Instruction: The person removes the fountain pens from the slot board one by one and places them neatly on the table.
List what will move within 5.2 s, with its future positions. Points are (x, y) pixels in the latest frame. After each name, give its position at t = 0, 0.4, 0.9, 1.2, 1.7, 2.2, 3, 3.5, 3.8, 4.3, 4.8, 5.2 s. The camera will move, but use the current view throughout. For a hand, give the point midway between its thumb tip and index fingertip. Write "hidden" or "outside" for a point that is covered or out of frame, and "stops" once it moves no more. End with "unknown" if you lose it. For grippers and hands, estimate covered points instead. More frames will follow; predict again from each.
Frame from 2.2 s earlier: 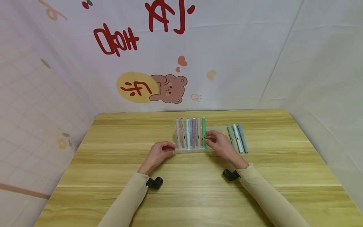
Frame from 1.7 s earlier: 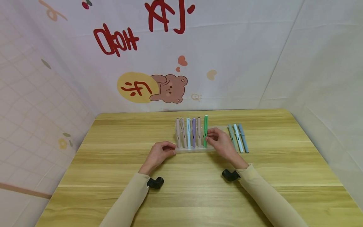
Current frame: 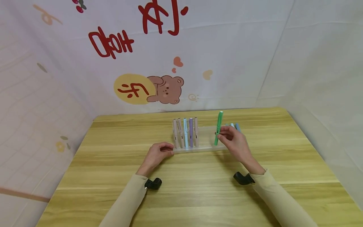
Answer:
bright green fountain pen: (218, 128) (226, 128) (235, 126) (240, 125) (246, 126) (253, 127) (256, 130) (253, 132) (251, 133) (248, 136) stops
right hand: (218, 133) (224, 133) (233, 132) (238, 131) (246, 131) (253, 131) (257, 133) (255, 134) (253, 135) (251, 139) stops

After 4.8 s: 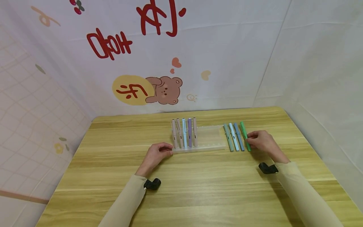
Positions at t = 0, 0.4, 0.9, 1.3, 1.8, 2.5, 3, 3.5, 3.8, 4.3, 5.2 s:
right hand: (248, 139) (247, 139) (247, 139) (247, 139) (249, 136) (236, 134) (218, 140) (204, 140) (199, 138) (195, 137) (198, 132)

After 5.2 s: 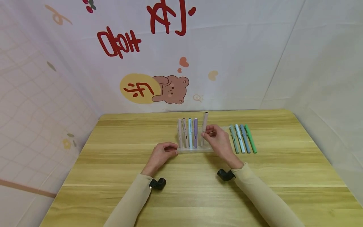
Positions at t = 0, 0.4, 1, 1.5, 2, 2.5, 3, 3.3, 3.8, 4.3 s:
pinkish beige fountain pen: (204, 129) (207, 129) (220, 130) (234, 131) (247, 131) (256, 131) (260, 133) (261, 133) (260, 136) (258, 137)
right hand: (204, 132) (206, 132) (220, 134) (234, 136) (247, 134) (257, 134) (263, 134) (263, 135) stops

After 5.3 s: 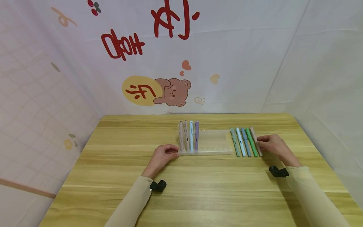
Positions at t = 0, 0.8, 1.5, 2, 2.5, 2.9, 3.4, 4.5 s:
right hand: (258, 142) (258, 143) (262, 133) (254, 129) (239, 132) (225, 136) (212, 138) (197, 141)

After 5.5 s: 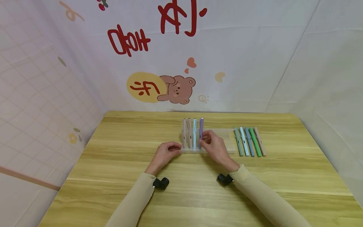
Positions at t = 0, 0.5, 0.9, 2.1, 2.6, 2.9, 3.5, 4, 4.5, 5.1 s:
purple fountain pen: (201, 133) (202, 131) (203, 131) (216, 134) (229, 134) (237, 133) (251, 131) (260, 130) (267, 130) (273, 132)
right hand: (201, 139) (202, 135) (203, 135) (216, 138) (228, 139) (236, 138) (250, 136) (260, 135) (269, 134) (276, 135)

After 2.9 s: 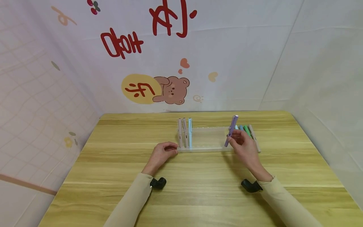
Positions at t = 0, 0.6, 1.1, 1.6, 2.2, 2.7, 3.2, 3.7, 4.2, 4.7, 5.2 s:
purple fountain pen: (231, 131) (244, 129) (253, 127) (260, 127) (266, 129) (265, 132) (264, 136) (262, 138) stops
right hand: (230, 136) (243, 133) (253, 132) (262, 131) (269, 132) (268, 135) (267, 137) (265, 140) stops

